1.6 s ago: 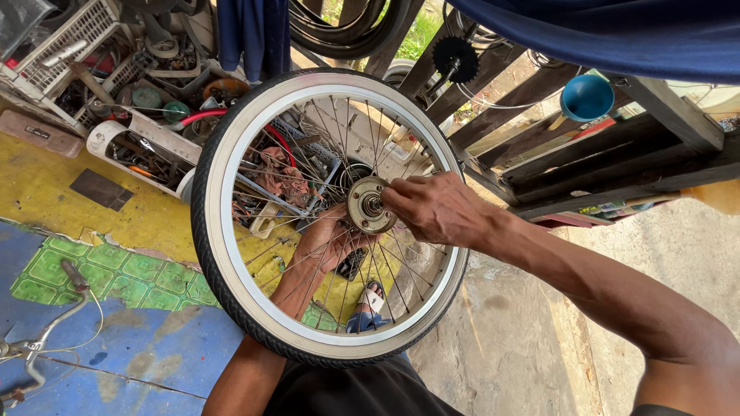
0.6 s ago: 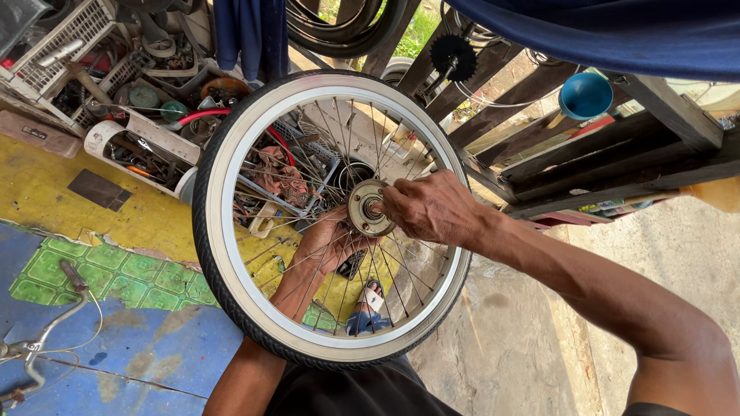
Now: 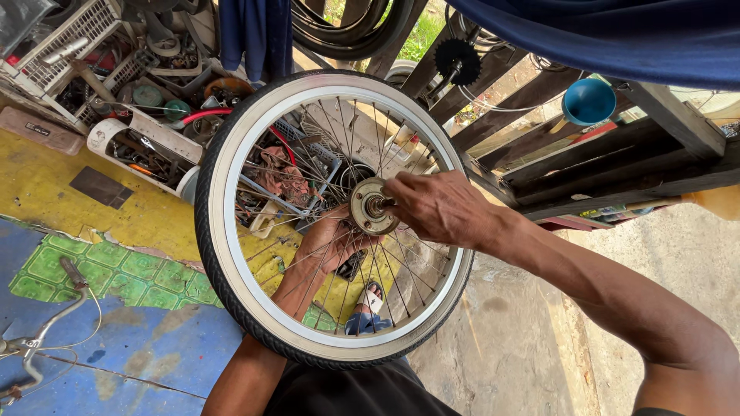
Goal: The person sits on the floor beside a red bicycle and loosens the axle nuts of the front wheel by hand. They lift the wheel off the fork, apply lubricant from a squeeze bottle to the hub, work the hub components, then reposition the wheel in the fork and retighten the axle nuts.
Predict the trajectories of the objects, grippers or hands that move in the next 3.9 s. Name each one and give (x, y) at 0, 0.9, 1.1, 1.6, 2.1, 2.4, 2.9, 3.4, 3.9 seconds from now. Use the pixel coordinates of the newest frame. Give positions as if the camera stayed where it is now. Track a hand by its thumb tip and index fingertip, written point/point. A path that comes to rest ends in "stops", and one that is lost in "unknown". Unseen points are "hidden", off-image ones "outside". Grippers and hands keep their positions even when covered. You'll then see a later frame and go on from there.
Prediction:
right hand: (385, 212)/(402, 204) (392, 207)/(397, 202) (388, 209)/(402, 204) (386, 205)/(397, 200) (389, 203)/(401, 198) (389, 198)/(402, 197) (385, 198)/(403, 196) (385, 198)/(400, 196) (397, 222)/(404, 208)

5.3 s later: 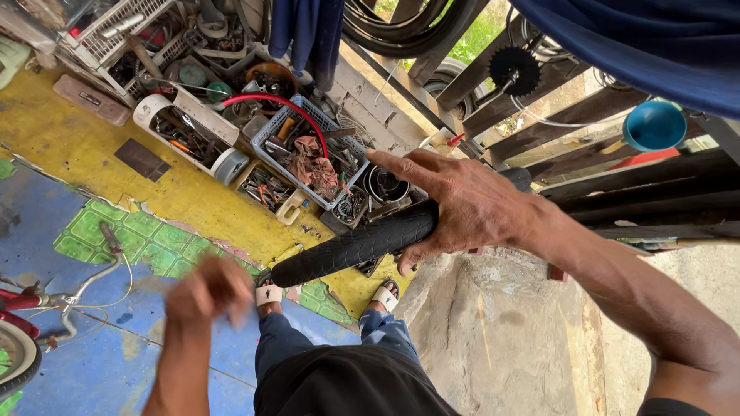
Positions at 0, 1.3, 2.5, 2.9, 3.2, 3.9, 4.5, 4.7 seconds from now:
white-wall bicycle wheel: (387, 235) (335, 246) (319, 214) (319, 213) (323, 202) (320, 218) (317, 220) (314, 219)
oil squeeze bottle with red nozzle: (442, 140) (442, 140) (441, 141) (455, 142) (442, 235) (395, 278) (388, 278) (381, 269)
left hand: (193, 282)/(242, 294) (309, 230)/(328, 229) (319, 205)/(333, 202) (317, 200)/(332, 198) (319, 187)/(341, 182) (316, 202)/(343, 200) (311, 204)/(338, 202) (308, 203)/(335, 201)
right hand: (408, 280)/(370, 154) (477, 157)/(468, 145) (437, 153)/(448, 143) (454, 144)/(466, 139) (440, 247)/(437, 237) (389, 276)/(384, 265) (380, 276)/(377, 267) (381, 272)/(380, 253)

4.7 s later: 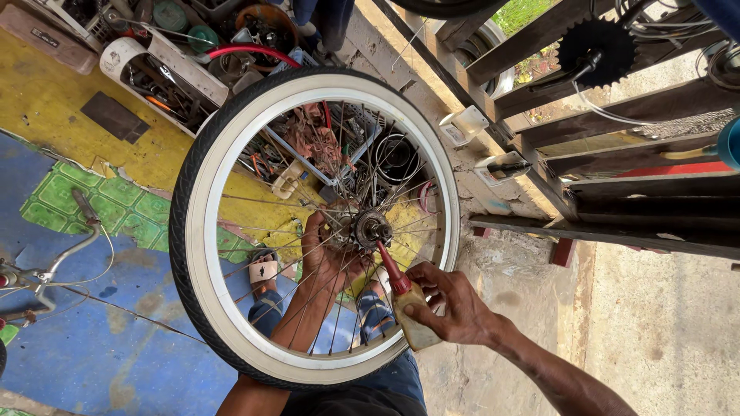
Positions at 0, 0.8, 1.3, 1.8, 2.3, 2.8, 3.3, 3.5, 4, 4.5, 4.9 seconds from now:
white-wall bicycle wheel: (326, 229) (309, 244) (292, 271) (248, 288) (223, 290) (202, 269) (44, 306) outside outside hidden hidden
oil squeeze bottle with red nozzle: (414, 312) (487, 125) (471, 118) (453, 121) (453, 121) (453, 121) (453, 121) (453, 121) hidden hidden hidden
dirty orange rag: (314, 141) (314, 141) (314, 141) (314, 141) (289, 131) (290, 156) (255, 212) (149, 212) outside outside outside
left hand: (320, 210)/(352, 206) (313, 230)/(334, 221) (295, 255)/(318, 244) (246, 273)/(265, 260) (223, 279)/(242, 262) (188, 253)/(206, 238) (9, 292)/(49, 258) outside unknown
right hand: (409, 307)/(407, 277) (481, 131)/(497, 117) (476, 122)/(483, 111) (367, 162)/(377, 151) (316, 145)/(325, 144) (366, 109)/(349, 108) (294, 150)/(289, 151) (193, 127)/(228, 137) outside outside outside

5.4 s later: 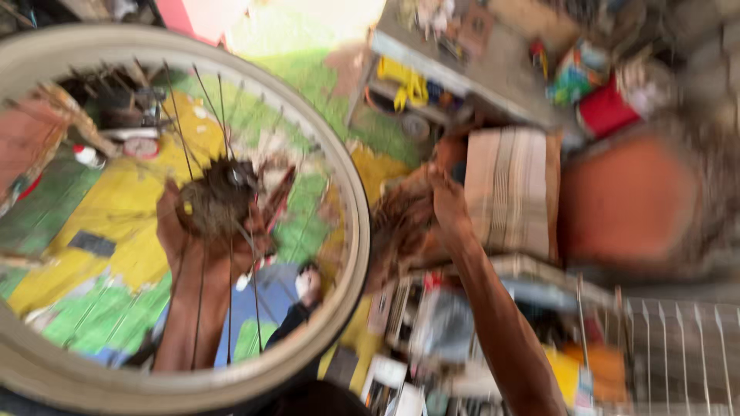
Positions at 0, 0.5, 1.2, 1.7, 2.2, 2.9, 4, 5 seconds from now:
white-wall bicycle wheel: (179, 214) (193, 67) outside outside outside outside (196, 29) (223, 98)
dirty orange rag: (405, 225) (388, 124) (337, 42) (278, 50) (231, 77) (212, 115) stops
left hand: (158, 181)/(224, 169) (187, 40)/(226, 41) outside outside outside outside (178, 31)/(171, 26) (215, 105)/(214, 99)
right hand: (434, 172)/(423, 169) (394, 56)/(393, 55) outside outside outside (302, 19)/(302, 20) outside (195, 45)/(182, 54)

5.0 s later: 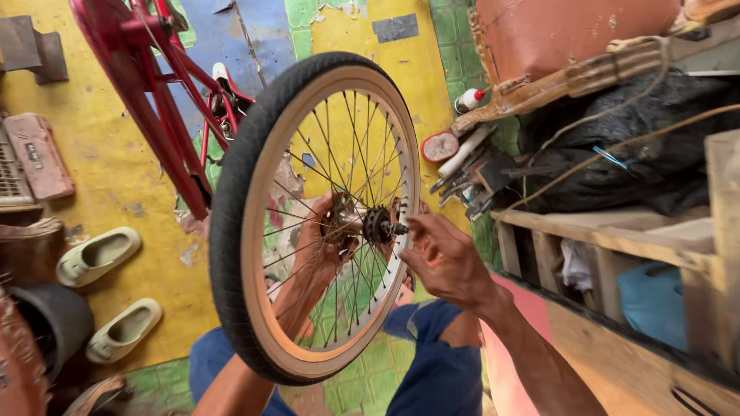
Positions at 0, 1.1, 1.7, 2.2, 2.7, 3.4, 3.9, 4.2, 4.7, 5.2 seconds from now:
white-wall bicycle wheel: (327, 220) (331, 169) (350, 163) (350, 162) (337, 161) (354, 162) stops
left hand: (326, 198)/(339, 208) (320, 154)/(331, 164) (319, 155)/(323, 157) (320, 156)/(319, 161) (317, 157)/(312, 169) (326, 160)/(322, 167) (323, 154)/(318, 171) (325, 160)/(321, 166) (323, 157)/(319, 172) (319, 151)/(315, 172)
right hand: (407, 257)/(412, 226) (350, 170)/(350, 168) (367, 163)/(367, 170) (377, 162)/(373, 157) (368, 159)/(368, 162) (371, 162)/(372, 167) (373, 163)/(368, 167) (369, 163)/(366, 159) (370, 167)/(374, 161) (374, 159)/(369, 160)

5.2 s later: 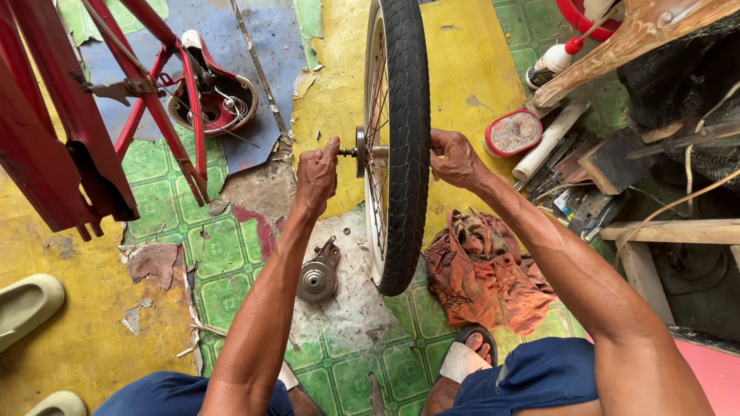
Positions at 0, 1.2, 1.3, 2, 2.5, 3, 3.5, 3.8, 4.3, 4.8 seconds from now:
white-wall bicycle wheel: (395, 147) (358, 138) (361, 140) (358, 137) (361, 139) (405, 143) (409, 151) (401, 145) (398, 137) (359, 137)
left hand: (337, 130)/(331, 166) (330, 136)/(327, 153) (331, 132)/(322, 161) (333, 130)/(337, 147) (332, 129)/(332, 151) (367, 146)/(363, 138) (362, 157)/(360, 148) (358, 151)/(356, 140) (348, 137)/(344, 137) (333, 139)/(332, 141)
right hand: (423, 148)/(416, 152) (409, 146)/(406, 145) (409, 145)/(406, 144) (409, 141)/(405, 139) (403, 147)/(401, 138) (421, 157)/(422, 148) (426, 163)/(428, 147) (419, 154)/(422, 144) (417, 146)/(416, 139) (413, 144)/(411, 138)

